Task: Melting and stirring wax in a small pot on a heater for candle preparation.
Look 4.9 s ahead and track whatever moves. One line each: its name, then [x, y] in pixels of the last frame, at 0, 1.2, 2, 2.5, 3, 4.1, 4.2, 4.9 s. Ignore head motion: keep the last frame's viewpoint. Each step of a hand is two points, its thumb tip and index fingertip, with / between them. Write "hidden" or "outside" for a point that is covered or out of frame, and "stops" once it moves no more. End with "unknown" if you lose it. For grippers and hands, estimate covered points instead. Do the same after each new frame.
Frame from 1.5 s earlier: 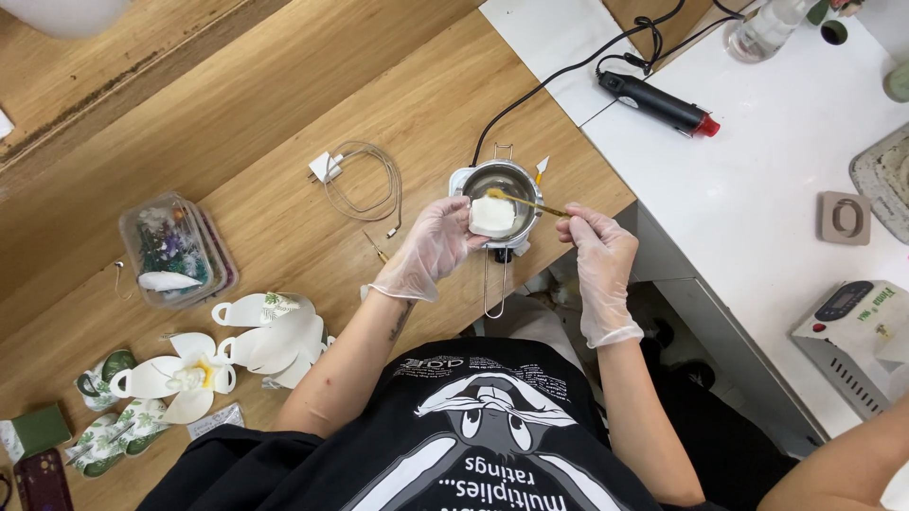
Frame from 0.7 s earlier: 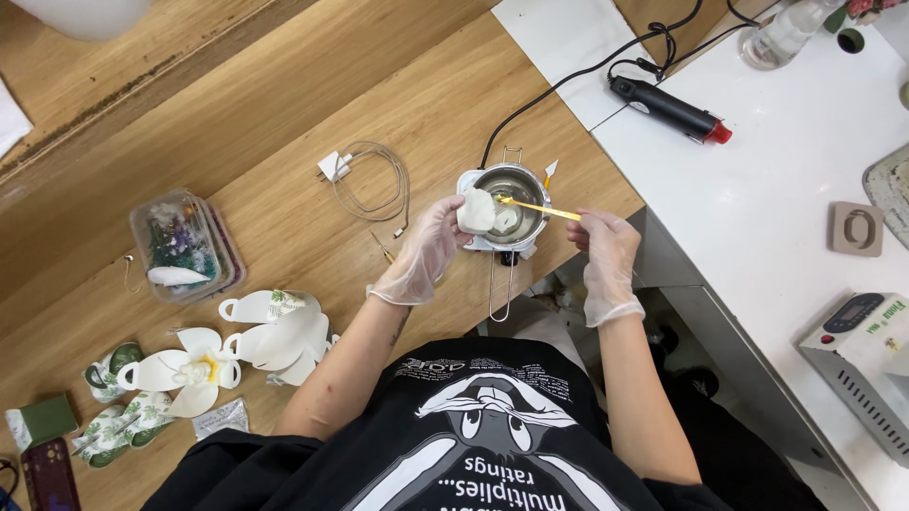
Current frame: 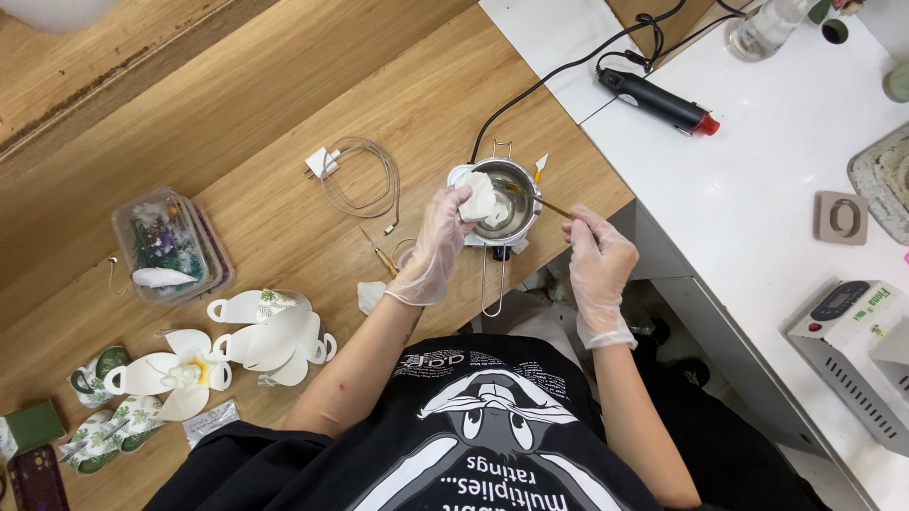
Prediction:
white silicone petal mold top: [371, 297] [371, 297] hidden hidden [480, 251] [503, 198] stops
left hand: [461, 187]/[472, 184] [469, 186]/[474, 178] [469, 173]/[488, 171] [465, 175]/[487, 175] [458, 181]/[480, 176] [485, 197]/[490, 186] [484, 196]/[490, 187] [498, 195]/[498, 185]
right hand: [578, 220]/[572, 208] [580, 228]/[573, 217] [391, 342]/[393, 327] [384, 329]/[381, 318] [477, 273]/[476, 258] [508, 196]/[508, 188] stops

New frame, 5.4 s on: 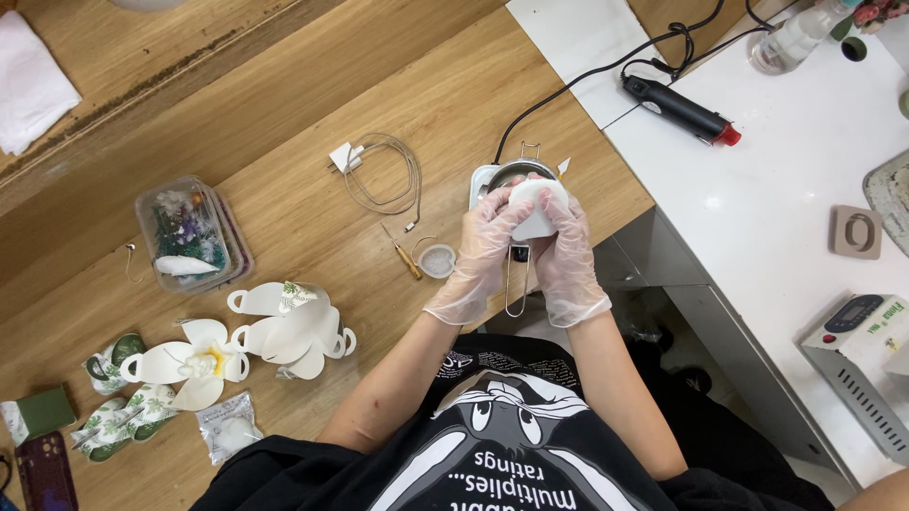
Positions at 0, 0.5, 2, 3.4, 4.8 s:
right hand: [549, 194]/[537, 182] [544, 194]/[531, 183] [539, 204]/[538, 180] [547, 195]/[535, 188] [531, 206]/[526, 187]

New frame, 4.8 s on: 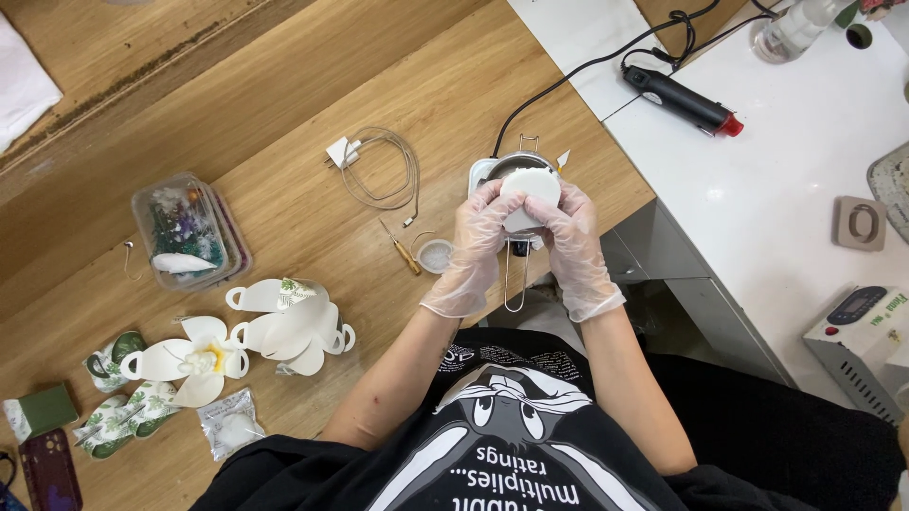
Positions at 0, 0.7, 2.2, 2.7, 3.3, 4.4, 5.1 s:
white silicone petal mold base: hidden [524, 173] [513, 199] [525, 199] [527, 199] [470, 196] [370, 245]
white silicone petal mold top: [530, 197] [534, 174] [603, 173] stops
left hand: [516, 193]/[519, 184] [488, 164]/[512, 155] [503, 189]/[503, 185] [519, 191]/[517, 181] [521, 194]/[519, 182] [459, 186]/[462, 181] [356, 225]/[359, 239]
right hand: [531, 200]/[526, 181] [511, 195]/[558, 141] [617, 185]/[627, 174] [557, 178]/[551, 168] [553, 182]/[550, 182] [557, 185]/[549, 173] [653, 242]/[650, 246]

